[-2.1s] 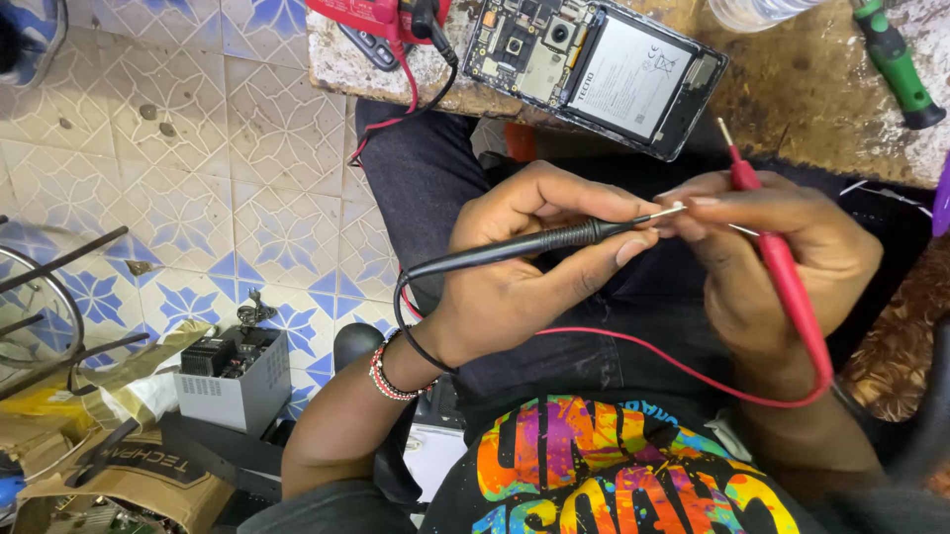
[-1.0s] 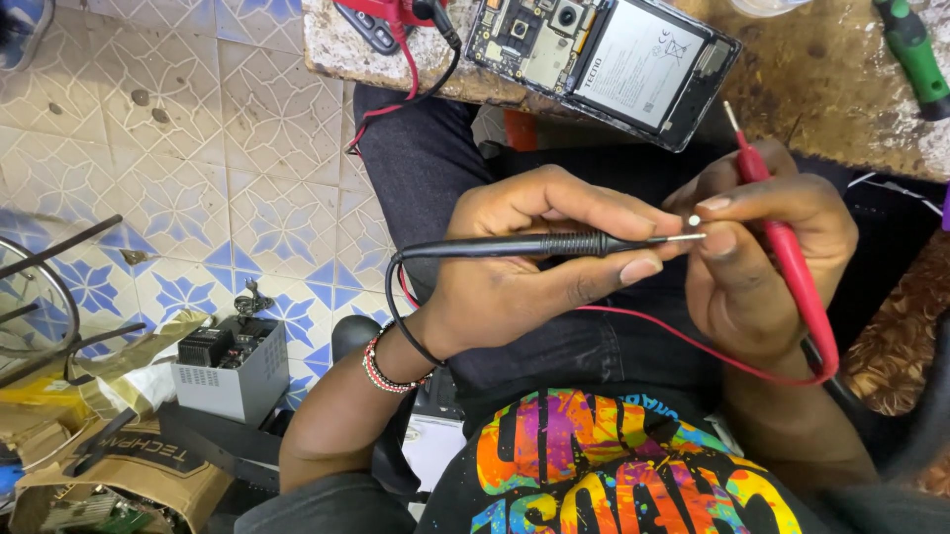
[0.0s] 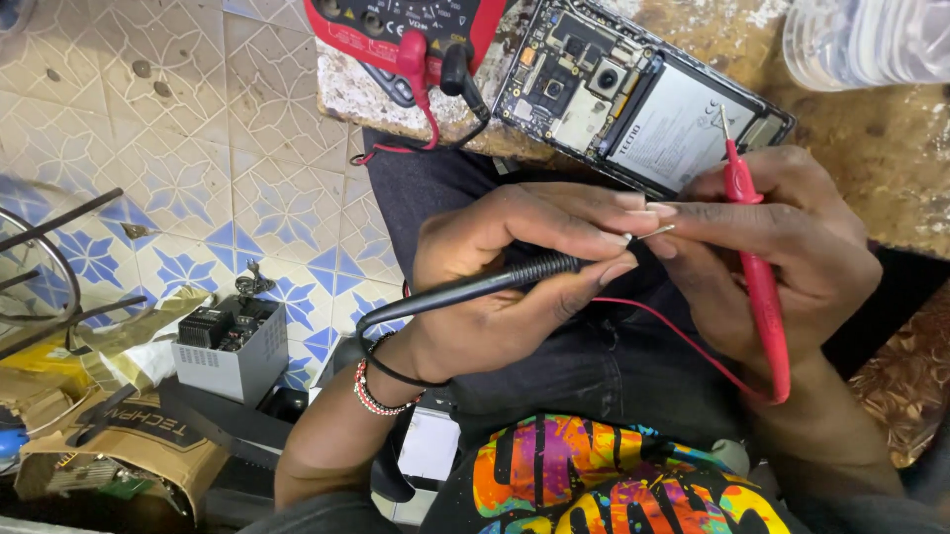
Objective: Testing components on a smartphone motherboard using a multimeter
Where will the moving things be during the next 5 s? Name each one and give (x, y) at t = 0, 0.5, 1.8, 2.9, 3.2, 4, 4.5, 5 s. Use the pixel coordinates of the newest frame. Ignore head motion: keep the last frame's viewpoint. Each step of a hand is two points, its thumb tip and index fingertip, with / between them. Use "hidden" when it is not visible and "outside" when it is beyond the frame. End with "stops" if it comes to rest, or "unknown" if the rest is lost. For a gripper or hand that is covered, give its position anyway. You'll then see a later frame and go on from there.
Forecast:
black multimeter probe: (497, 280) (504, 226) (543, 166) (551, 158) (549, 157) (540, 172) (536, 178) (467, 220)
red multimeter probe: (758, 274) (754, 232) (799, 127) (807, 123) (805, 126) (793, 124) (789, 119) (744, 161)
tiny white component: (626, 237) (630, 175) (635, 50) (646, 48) (646, 46) (644, 46) (638, 52) (565, 132)
left hand: (624, 273)/(609, 249) (626, 219)/(609, 189) (627, 80)/(642, 60) (636, 82)/(645, 57) (636, 82)/(644, 57) (628, 87)/(648, 59) (622, 93)/(644, 60) (563, 160)/(562, 144)
right hand: (647, 225)/(669, 212) (668, 199)/(673, 181) (746, 96)/(708, 64) (725, 84)/(706, 82) (710, 109)/(701, 70) (699, 93)/(685, 75) (701, 87)/(686, 70) (755, 166)/(713, 131)

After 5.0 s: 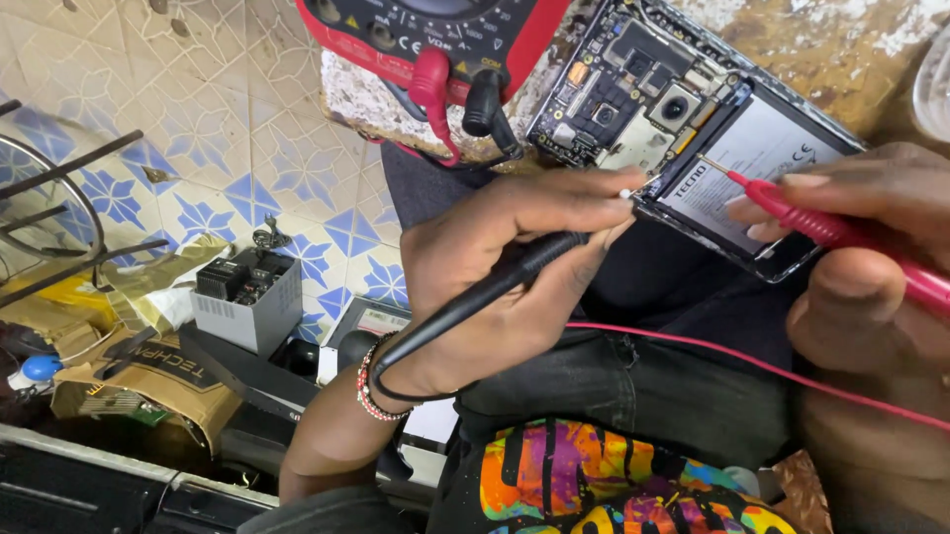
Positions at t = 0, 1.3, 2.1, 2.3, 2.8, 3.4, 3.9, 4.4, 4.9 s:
black multimeter probe: (490, 288) (488, 281) (491, 287) (493, 288) (501, 298) stops
red multimeter probe: (846, 240) (817, 233) (820, 233) (821, 232) (832, 234) (846, 241) stops
left hand: (617, 226)/(620, 212) (611, 219)/(611, 210) (613, 224)/(616, 213) (616, 222)/(617, 216) (616, 229)/(628, 217) (626, 224)/(637, 209) stops
right hand: (868, 262)/(807, 185) (782, 228)/(763, 191) (782, 227)/(764, 190) (783, 229)/(759, 192) (772, 219)/(749, 179) (770, 204)/(756, 177) (771, 202)/(760, 173) (772, 210)/(762, 172) (769, 205)/(755, 176)

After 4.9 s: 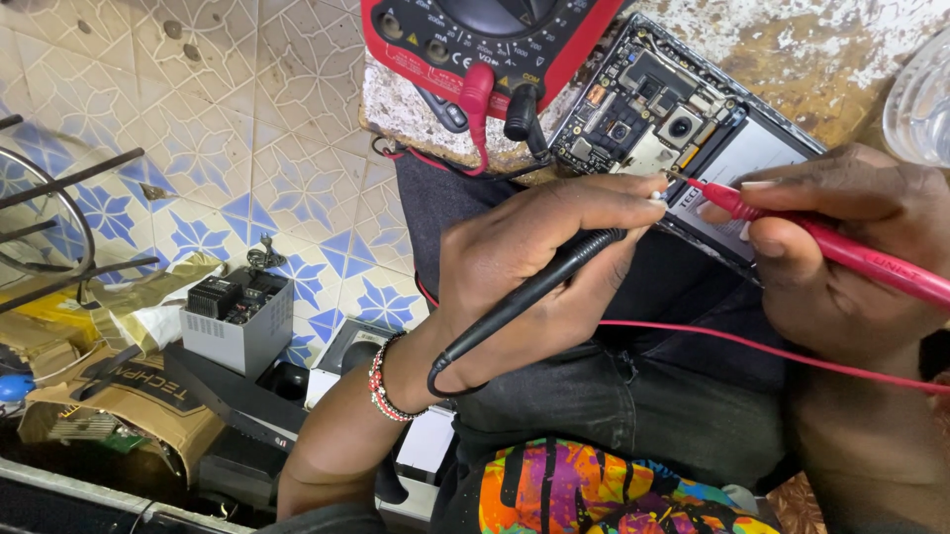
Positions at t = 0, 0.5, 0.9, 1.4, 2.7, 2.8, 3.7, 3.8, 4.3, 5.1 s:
black multimeter probe: (531, 291) (530, 290) (527, 288) (527, 288) (479, 259) (477, 259) (482, 257) (483, 258) (480, 260) (493, 268)
red multimeter probe: (831, 246) (837, 249) (835, 245) (834, 246) (748, 253) (829, 271) (802, 255) (807, 260) (802, 269) (819, 270)
tiny white component: (656, 196) (655, 195) (652, 197) (649, 196) (593, 179) (594, 176) (600, 174) (601, 175) (600, 175) (621, 193)
left hand: (642, 223)/(655, 210) (642, 223)/(655, 210) (642, 226)/(651, 212) (639, 228)/(648, 213) (591, 204)/(587, 193) (591, 198)/(584, 191) (595, 194)/(590, 188) (593, 196)/(591, 190) (597, 199)/(590, 187) (616, 217)/(615, 210)
right hand: (763, 214)/(748, 192) (763, 214)/(751, 190) (765, 215)/(752, 190) (767, 215)/(752, 189) (699, 204)/(656, 188) (785, 261)/(821, 162) (733, 221)/(714, 205) (726, 220)/(706, 203) (697, 217)/(688, 194) (702, 215)/(691, 191)

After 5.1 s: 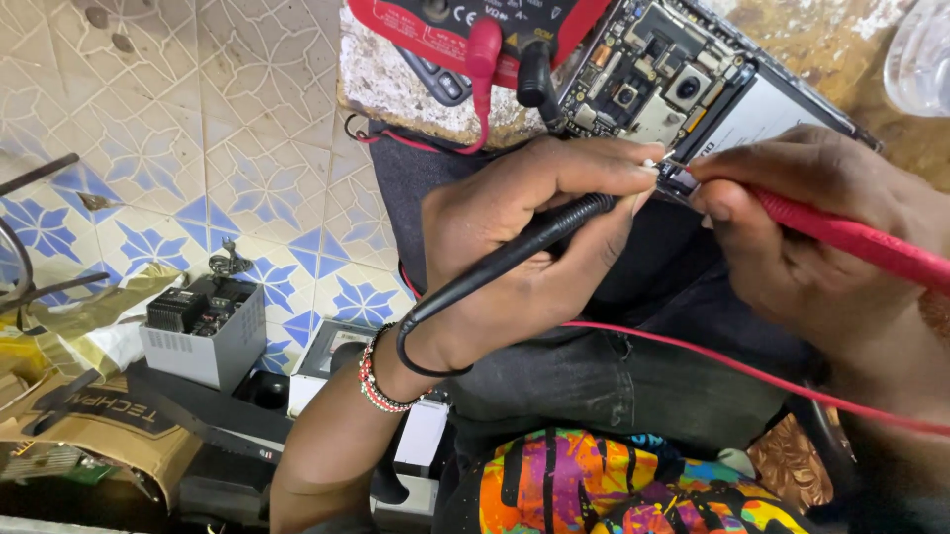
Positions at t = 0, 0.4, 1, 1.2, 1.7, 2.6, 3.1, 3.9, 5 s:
black multimeter probe: (511, 255) (519, 261) (526, 259) (526, 260) (530, 264) (536, 270) (552, 283) (540, 271) (551, 278)
red multimeter probe: (839, 231) (843, 203) (851, 207) (853, 207) (857, 210) (861, 215) (877, 218) stops
tiny white component: (649, 163) (659, 170) (661, 168) (662, 169) (664, 169) (667, 170) (678, 176) stops
left hand: (642, 189)/(643, 182) (652, 193)/(655, 192) (653, 193)/(656, 188) (653, 194)/(657, 188) (655, 194)/(663, 186) (655, 196)/(667, 190) (655, 207)/(684, 196) (655, 197)/(671, 187) (657, 197)/(679, 189)
right hand: (716, 184)/(698, 159) (760, 182)/(743, 142) (742, 161)/(725, 143) (745, 163)/(725, 143) (742, 164)/(728, 142) stops

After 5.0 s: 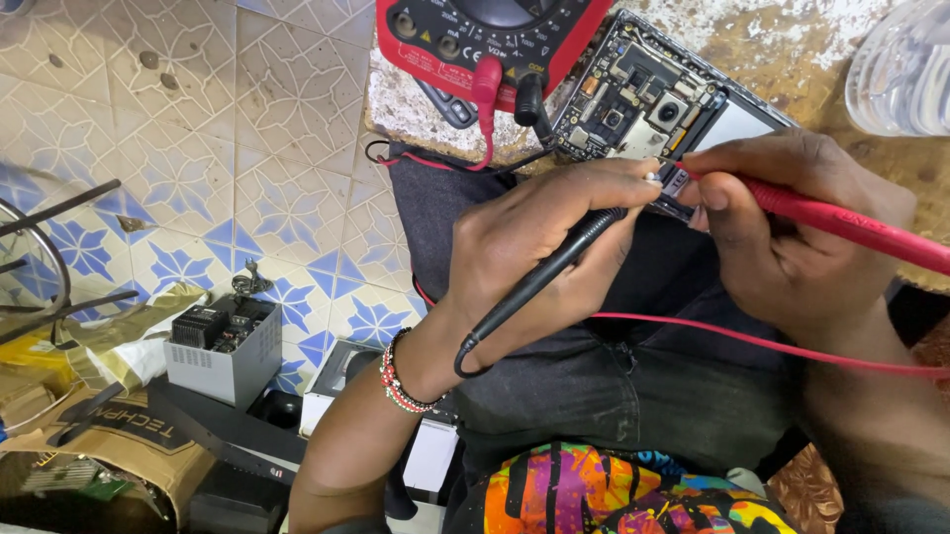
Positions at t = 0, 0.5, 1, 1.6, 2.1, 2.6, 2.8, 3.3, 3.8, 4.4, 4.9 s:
red multimeter probe: (828, 218) (824, 224) (824, 249) (842, 228) (840, 220) (833, 218) (835, 218) (829, 228) (842, 228) stops
left hand: (636, 200)/(652, 191) (634, 202)/(652, 190) (633, 200)/(650, 192) (635, 208)/(653, 197) (638, 205)/(663, 179) (637, 204)/(669, 187) stops
right hand: (711, 178)/(702, 156) (719, 191)/(706, 174) (691, 187)/(687, 179) (694, 184)/(692, 179) (700, 181)/(697, 173) (701, 176)/(698, 173) (700, 180)/(697, 172) (704, 187)/(700, 178) (706, 189)/(695, 174) (715, 189)/(707, 162) (705, 178)/(693, 155)

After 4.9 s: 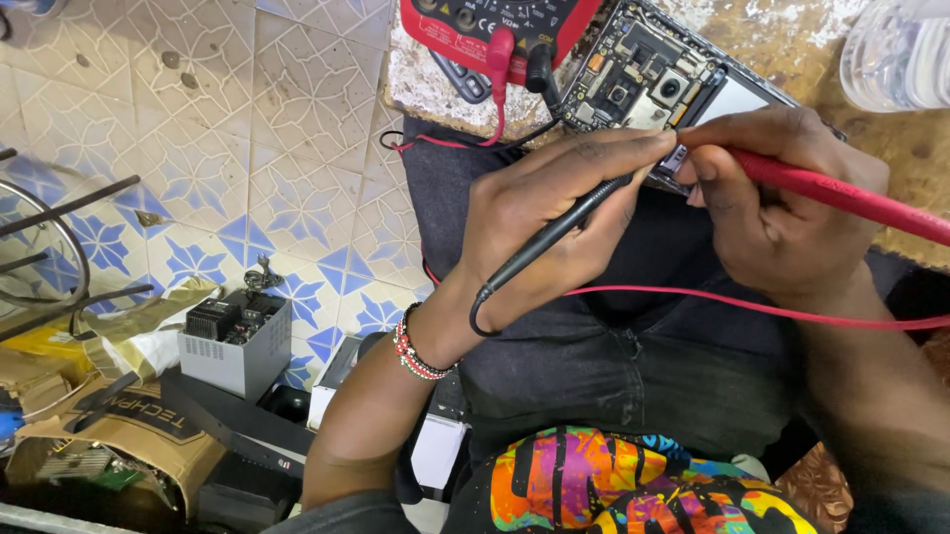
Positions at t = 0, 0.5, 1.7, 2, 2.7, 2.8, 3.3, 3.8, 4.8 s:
red multimeter probe: (828, 190) (826, 189) (820, 188) (819, 187) (818, 188) (818, 186) (821, 190) (816, 211) (813, 190)
right hand: (701, 145)/(692, 127) (703, 140)/(692, 129) (702, 146)/(696, 128) (704, 144)/(696, 126) (706, 147)/(698, 129) (704, 142)/(696, 128) (707, 145)/(700, 132) (699, 160)/(697, 152) (704, 157)/(697, 150)

